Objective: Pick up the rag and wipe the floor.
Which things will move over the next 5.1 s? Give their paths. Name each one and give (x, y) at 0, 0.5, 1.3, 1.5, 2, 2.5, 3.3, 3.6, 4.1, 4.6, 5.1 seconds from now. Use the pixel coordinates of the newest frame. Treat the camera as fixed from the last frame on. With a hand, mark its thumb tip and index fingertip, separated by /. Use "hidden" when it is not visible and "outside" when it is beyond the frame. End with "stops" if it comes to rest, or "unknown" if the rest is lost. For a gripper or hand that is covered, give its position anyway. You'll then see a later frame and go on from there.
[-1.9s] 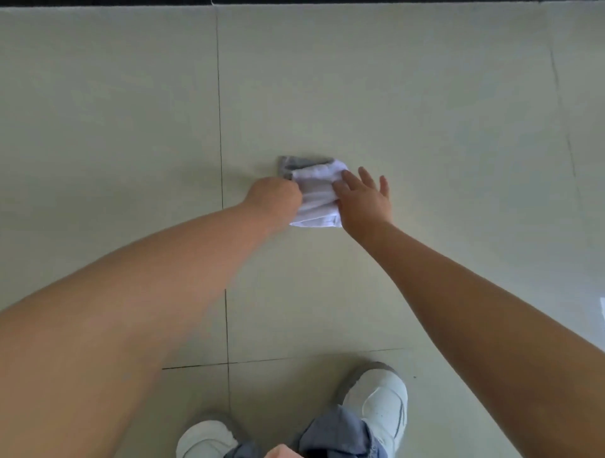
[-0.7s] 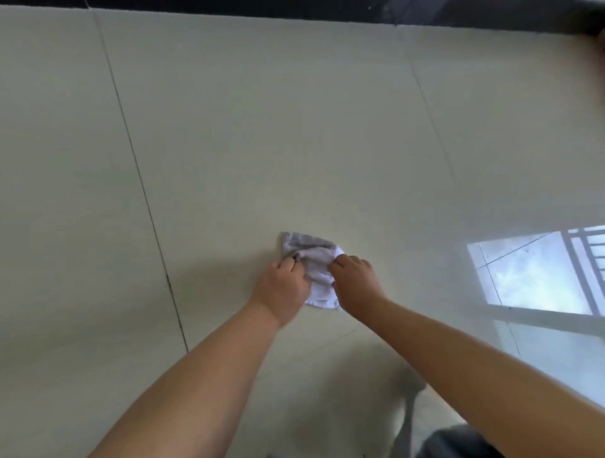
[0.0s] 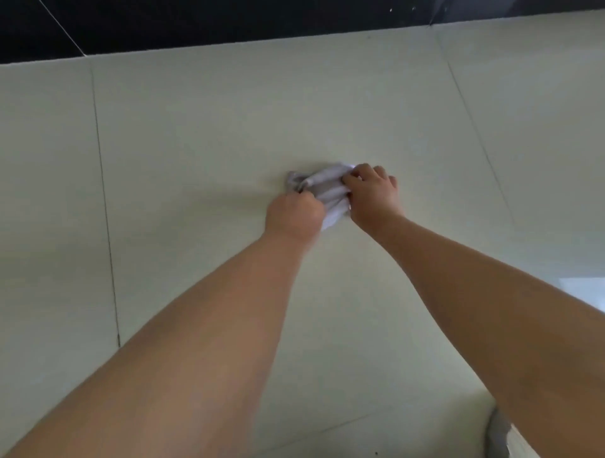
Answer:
white cloth rag: (324, 192) (278, 235) (249, 136) (260, 197) (474, 279) (397, 121) (375, 93) (330, 136) (532, 251) (499, 122) (528, 229)
left hand: (305, 217)/(299, 224) (258, 266)/(252, 276) (207, 169)/(212, 161) (240, 224)/(231, 227) (452, 292)/(434, 298) (379, 141)/(366, 150) (361, 106)/(354, 107) (301, 166)/(304, 160) (499, 262)/(476, 276) (477, 133)/(469, 138) (509, 248)/(495, 265)
right hand: (353, 195)/(344, 179) (338, 259)/(323, 249) (279, 138)/(265, 114) (300, 230)/(285, 203) (509, 309)/(489, 291) (410, 137)/(410, 118) (398, 97)/(388, 86) (358, 153)/(347, 142) (557, 272)/(541, 270) (516, 139)/(504, 127) (562, 249)/(540, 245)

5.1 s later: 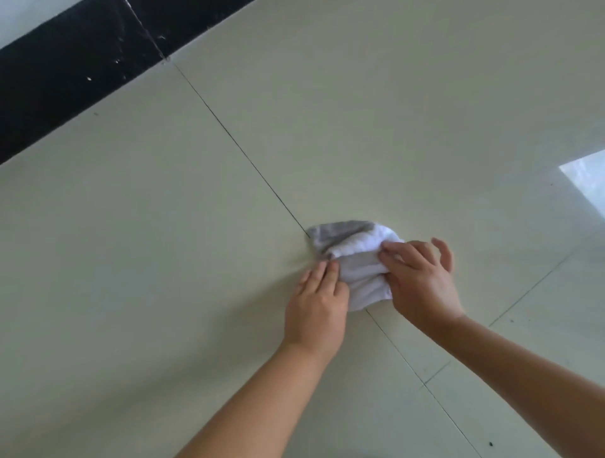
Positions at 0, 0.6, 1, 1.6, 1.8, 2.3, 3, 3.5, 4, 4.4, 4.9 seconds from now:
white cloth rag: (356, 261) (260, 135) (223, 210) (204, 366) outside hidden hidden hidden hidden hidden hidden
left hand: (329, 306)/(331, 320) (230, 169)/(232, 150) (202, 244)/(197, 244) (168, 434)/(163, 423) outside unknown
right hand: (394, 274)/(383, 265) (288, 144)/(283, 112) (266, 220)/(252, 205) (266, 390)/(254, 392) outside unknown

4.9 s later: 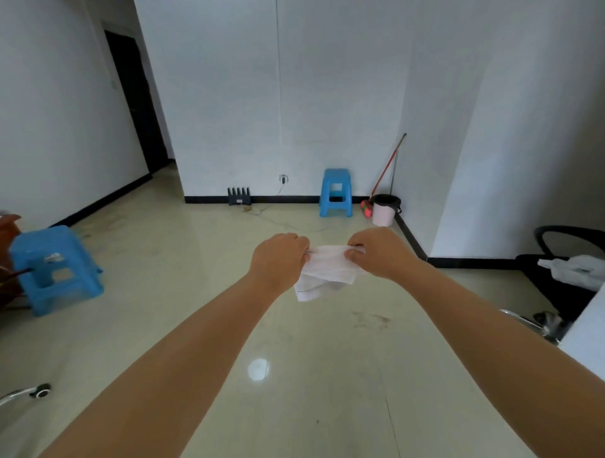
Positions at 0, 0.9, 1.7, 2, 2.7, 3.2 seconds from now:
white cloth rag: (327, 269) (318, 153) (331, 134) (331, 132) (339, 150) (338, 165)
left hand: (304, 246)/(302, 249) (312, 142)/(310, 145) (325, 127)/(324, 129) (327, 125)/(327, 128) (335, 147)/(334, 149) (334, 162)/(334, 165)
right hand: (346, 246)/(347, 248) (326, 146)/(329, 150) (336, 128)/(336, 131) (336, 128)/(337, 131) (343, 147)/(342, 150) (341, 162)/(341, 164)

